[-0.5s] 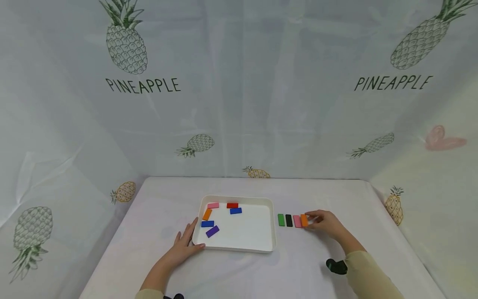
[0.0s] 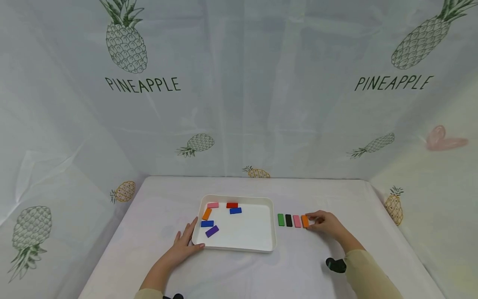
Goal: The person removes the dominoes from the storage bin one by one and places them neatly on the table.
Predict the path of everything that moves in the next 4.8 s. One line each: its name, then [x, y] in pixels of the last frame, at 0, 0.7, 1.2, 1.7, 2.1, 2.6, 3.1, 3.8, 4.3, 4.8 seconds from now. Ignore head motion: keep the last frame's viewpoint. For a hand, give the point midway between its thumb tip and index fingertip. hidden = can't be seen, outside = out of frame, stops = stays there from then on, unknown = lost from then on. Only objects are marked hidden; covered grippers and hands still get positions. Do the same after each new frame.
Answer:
right hand: [310, 225] [309, 226] [310, 226] [305, 219] [288, 211] [263, 212] [240, 217] [233, 217] [233, 218] [235, 222]

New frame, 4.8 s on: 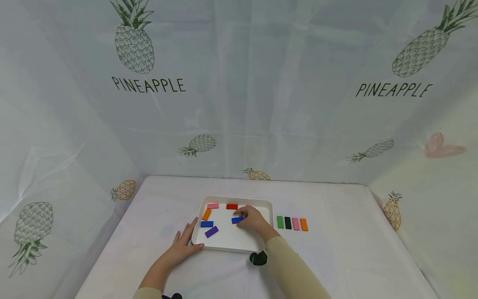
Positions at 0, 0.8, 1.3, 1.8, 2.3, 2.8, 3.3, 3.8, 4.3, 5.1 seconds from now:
blue domino: [238, 220] [236, 222] [238, 225] [244, 224] [250, 221] [259, 219] [272, 220] [289, 220] [300, 223] [311, 224]
right hand: [235, 223] [236, 227] [238, 230] [244, 230] [251, 226] [261, 221] [277, 223] [292, 219] [302, 221] [314, 228]

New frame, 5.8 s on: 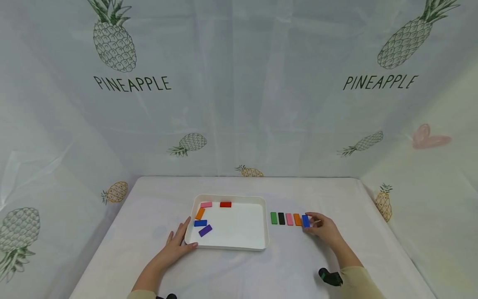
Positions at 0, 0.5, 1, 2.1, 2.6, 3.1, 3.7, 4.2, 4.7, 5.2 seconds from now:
right hand: [309, 225] [309, 222] [309, 222] [308, 221] [275, 219] [241, 224] [220, 227] [208, 233] stops

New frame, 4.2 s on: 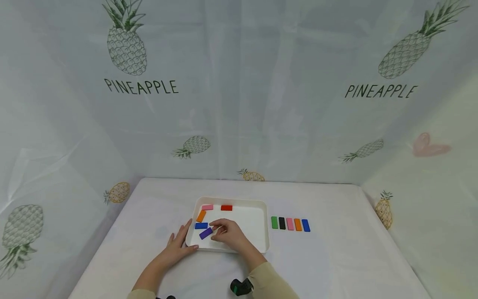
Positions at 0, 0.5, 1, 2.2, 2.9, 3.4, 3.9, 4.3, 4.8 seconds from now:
purple domino: [206, 233] [206, 233] [207, 234] [211, 233] [213, 236] [226, 229] [243, 228] [253, 225] [268, 222]
right hand: [210, 235] [207, 235] [208, 237] [213, 238] [215, 237] [225, 229] [241, 226] [253, 223] [270, 225]

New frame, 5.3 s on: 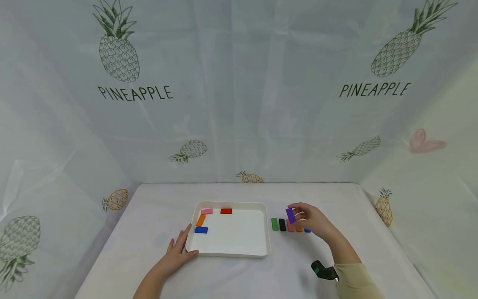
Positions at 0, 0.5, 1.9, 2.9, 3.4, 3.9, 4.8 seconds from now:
purple domino: [291, 215] [291, 221] [276, 239] stops
right hand: [293, 219] [294, 225] [278, 243] [279, 245] [279, 244] [280, 243] [248, 229]

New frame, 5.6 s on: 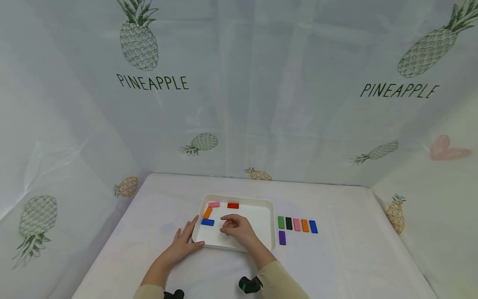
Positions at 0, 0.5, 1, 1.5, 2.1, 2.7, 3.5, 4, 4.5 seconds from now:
blue domino: [208, 222] [208, 222] [208, 222] [208, 222] [208, 222] [217, 214] [241, 214] [251, 229] [267, 232]
right hand: [221, 228] [210, 229] [209, 228] [210, 227] [210, 228] [219, 218] [244, 213] [254, 226] [270, 229]

